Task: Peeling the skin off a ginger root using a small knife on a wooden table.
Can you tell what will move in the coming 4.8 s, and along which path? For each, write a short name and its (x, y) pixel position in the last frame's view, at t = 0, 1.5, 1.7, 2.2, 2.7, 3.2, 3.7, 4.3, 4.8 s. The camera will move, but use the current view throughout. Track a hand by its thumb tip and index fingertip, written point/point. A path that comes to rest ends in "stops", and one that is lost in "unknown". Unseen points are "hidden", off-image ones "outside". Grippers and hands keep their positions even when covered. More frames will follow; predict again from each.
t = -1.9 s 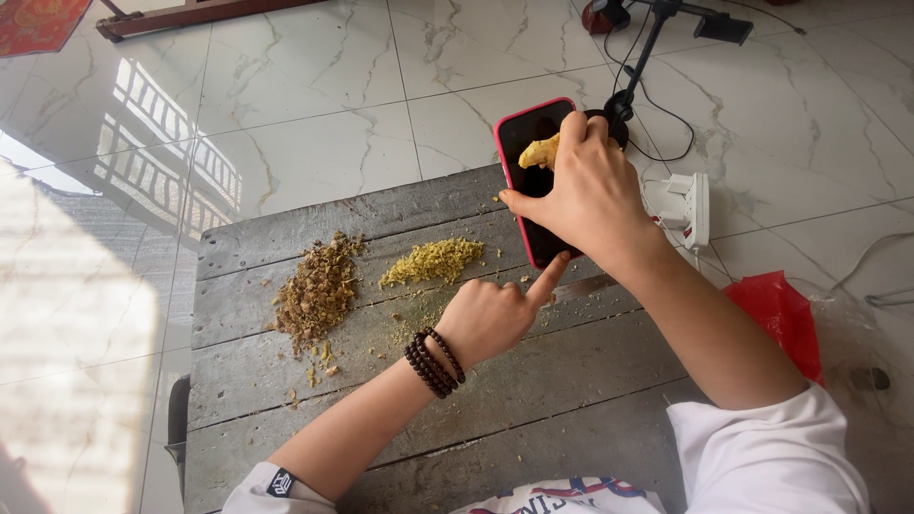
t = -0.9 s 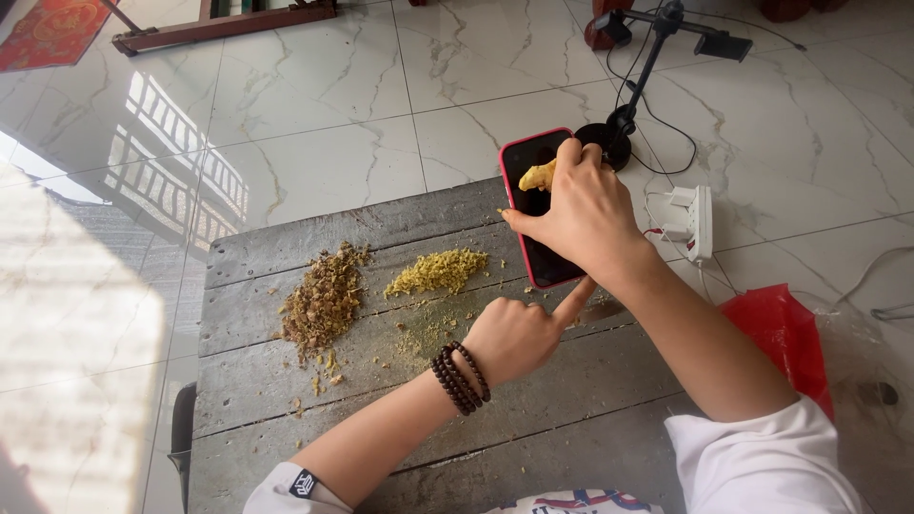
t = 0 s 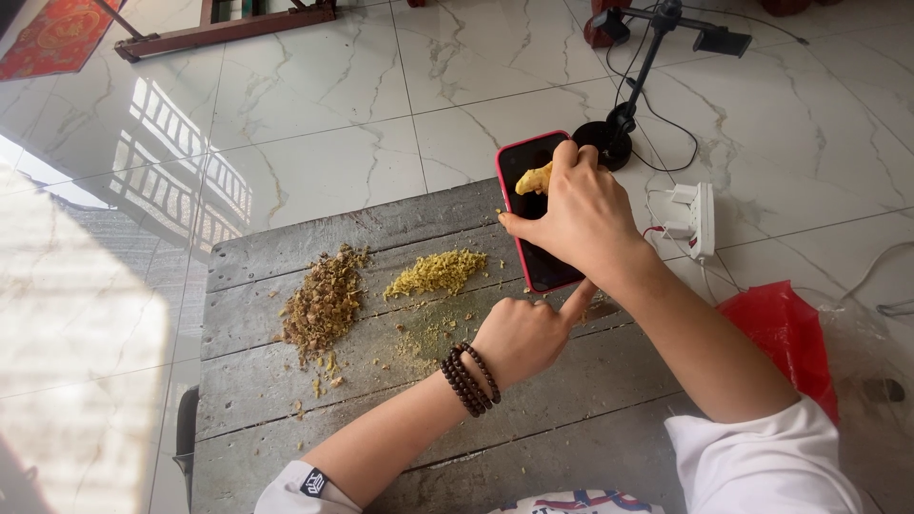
small knife with yellow handle: hidden (594, 307) (594, 308) (593, 308) (572, 315) (574, 320) (570, 325) (570, 330) (564, 342)
left hand: (552, 328)/(588, 281) (552, 319)/(588, 277) (553, 320)/(589, 277) (551, 321)/(590, 273) (532, 328)/(568, 278) (530, 333)/(567, 281) (524, 336)/(568, 282) (532, 339)/(571, 288) (535, 347)/(573, 297)

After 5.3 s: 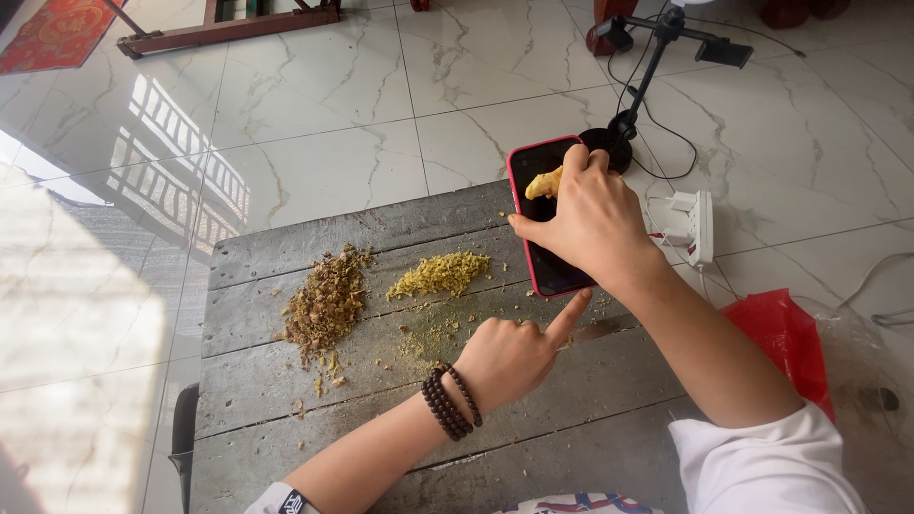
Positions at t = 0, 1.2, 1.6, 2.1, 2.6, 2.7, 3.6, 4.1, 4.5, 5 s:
smartphone in pink case: (554, 216) (551, 218) (551, 216) (550, 217) (552, 219) (552, 218) (549, 217) (552, 218) (563, 212) (573, 215)
small knife with yellow handle: (576, 336) (591, 321) (590, 321) (590, 321) (593, 322) (593, 321) (594, 319) (588, 326) (562, 363) (495, 361)
left hand: (546, 344)/(583, 294) (560, 336)/(595, 285) (561, 335)/(596, 286) (560, 334)/(594, 286) (562, 336)/(597, 285) (560, 336)/(597, 285) (566, 334)/(596, 280) (567, 342)/(592, 284) (550, 371)/(574, 319) (486, 377)/(496, 320)
right hand: (514, 223)/(574, 176) (509, 226)/(569, 179) (510, 224)/(570, 178) (509, 224)/(569, 178) (511, 225)/(572, 178) (512, 224)/(572, 178) (509, 225)/(569, 179) (511, 224)/(572, 177) (520, 213)/(581, 163) (537, 214)/(589, 172)

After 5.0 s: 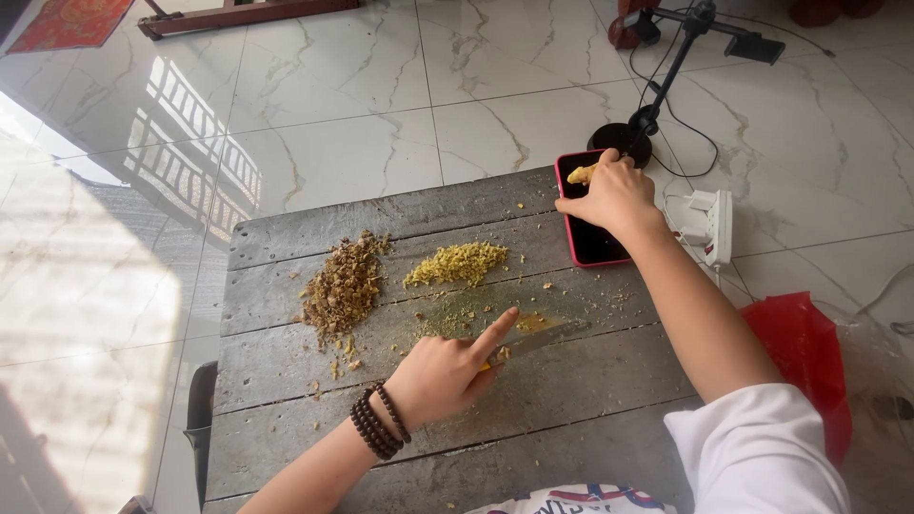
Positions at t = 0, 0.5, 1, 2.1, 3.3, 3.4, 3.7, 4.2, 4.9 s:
ginger root: (584, 174) (578, 181) (537, 218) (512, 313) stops
small knife with yellow handle: (511, 350) (490, 310) (485, 301) (508, 328) (508, 331) (508, 331) (508, 334) (508, 330) (506, 326)
left hand: (501, 366)/(513, 310) (483, 337)/(484, 279) (481, 327)/(474, 266) (497, 350)/(496, 285) (491, 351)/(490, 281) stops
right hand: (556, 206)/(611, 165) (549, 209)/(603, 179) (521, 243)/(535, 238) (510, 343)/(488, 311) (504, 374)/(480, 317) (502, 376)/(478, 321) (504, 380)/(486, 333) (505, 379)/(490, 325) (500, 371)/(490, 324)

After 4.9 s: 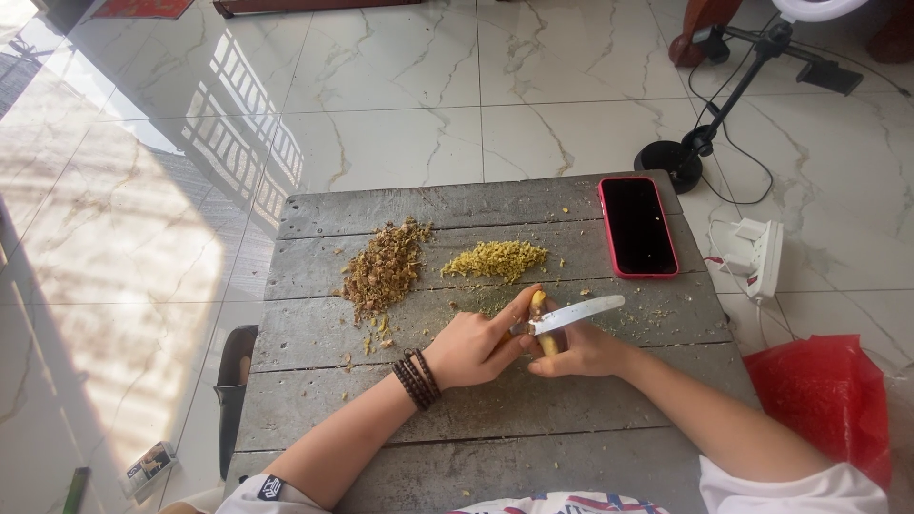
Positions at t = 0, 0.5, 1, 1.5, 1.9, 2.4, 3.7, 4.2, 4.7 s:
ginger root: (543, 320) (542, 317) (545, 318) (546, 316) (539, 306) (546, 306) (534, 301) (539, 298) (539, 306)
small knife with yellow handle: (541, 324) (550, 333) (553, 334) (549, 327) (549, 316) (506, 264) (534, 318) (537, 312) (541, 301)
left hand: (523, 342)/(534, 282) (531, 353)/(538, 284) (529, 353)/(544, 289) (525, 348)/(541, 285) (521, 342)/(547, 295) (487, 299)/(495, 260) (518, 331)/(531, 278) stops
right hand: (528, 370)/(522, 322) (539, 361)/(526, 329) (532, 370)/(524, 346) (518, 355)/(525, 348) (513, 333)/(543, 375) (527, 324)/(517, 325) (529, 339)/(513, 317) (520, 319)/(520, 333) (522, 316)/(523, 330)

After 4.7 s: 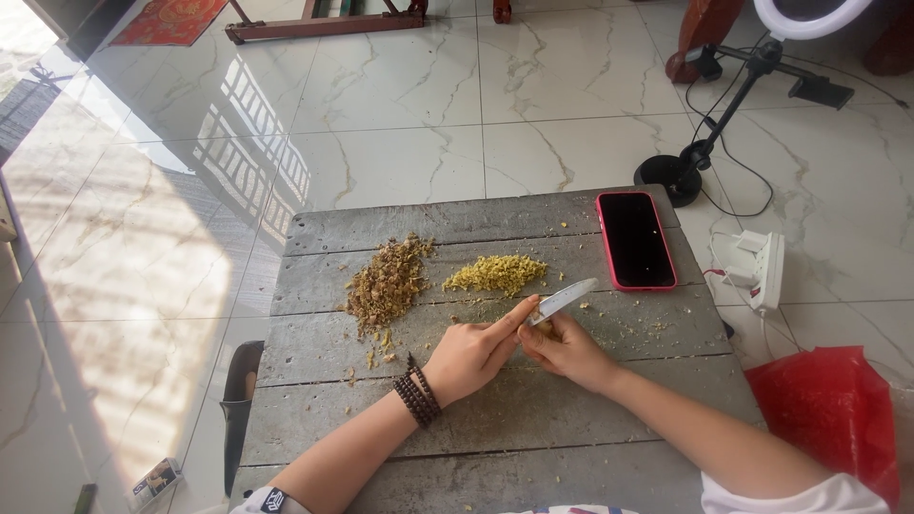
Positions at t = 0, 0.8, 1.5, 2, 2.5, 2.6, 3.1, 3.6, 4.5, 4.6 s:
ginger root: (538, 320) (531, 308) (530, 312) (531, 314) (535, 303) (536, 302) (536, 306) (536, 297) (541, 309) (539, 307)
small knife with yellow handle: (538, 314) (479, 261) (525, 334) (524, 338) (532, 325) (532, 323) (537, 316) (540, 310) (369, 254) (363, 252)
left hand: (514, 340)/(534, 297) (469, 289)/(461, 248) (509, 349)/(520, 287) (510, 352)/(521, 289) (510, 348)/(527, 291) (511, 348)/(528, 294) (508, 345)/(532, 303) (519, 341)/(538, 304) (393, 251)/(395, 245) (396, 254)/(386, 241)
right hand: (522, 330)/(523, 344) (528, 323)/(519, 321) (524, 349)/(510, 317) (520, 349)/(506, 310) (525, 333)/(517, 318) (525, 333)/(515, 322) (515, 330)/(528, 350) (526, 325)/(530, 340) stops

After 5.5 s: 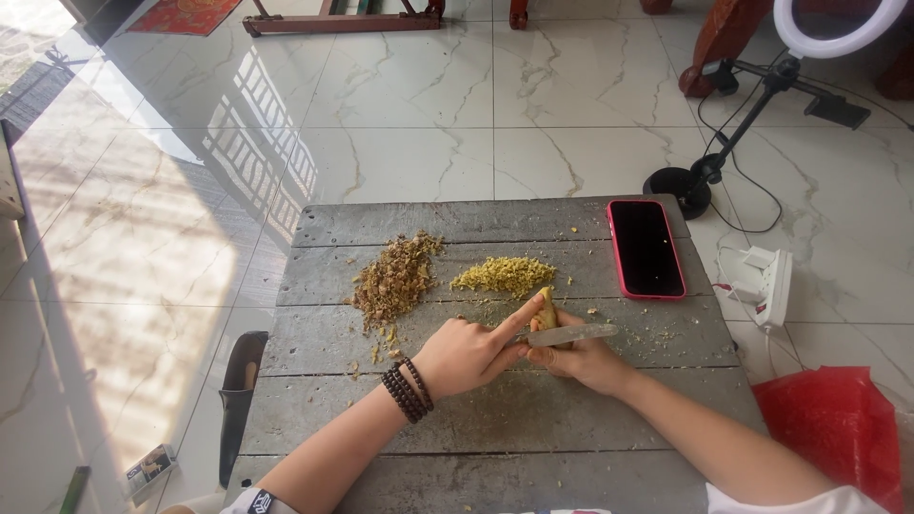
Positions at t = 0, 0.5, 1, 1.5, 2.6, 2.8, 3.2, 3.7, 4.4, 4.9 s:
small knife with yellow handle: (534, 338) (531, 345) (539, 328) (450, 283) (536, 334) (536, 329) (545, 326) (433, 287) (405, 273) (529, 322)
left hand: (524, 350)/(539, 293) (520, 354)/(542, 298) (523, 345)/(547, 303) (444, 272)/(472, 258) (522, 351)/(538, 295) (522, 350)/(539, 297) (522, 351)/(546, 304) (427, 268)/(452, 265) (434, 265)/(429, 244) (521, 343)/(531, 300)
right hand: (525, 356)/(531, 345) (525, 356)/(532, 348) (525, 337)/(546, 368) (533, 333)/(535, 345) (536, 342)/(524, 324) (534, 338)/(529, 338) (529, 335)/(551, 369) (527, 349)/(537, 332) (542, 322)/(522, 308) (536, 334)/(526, 323)

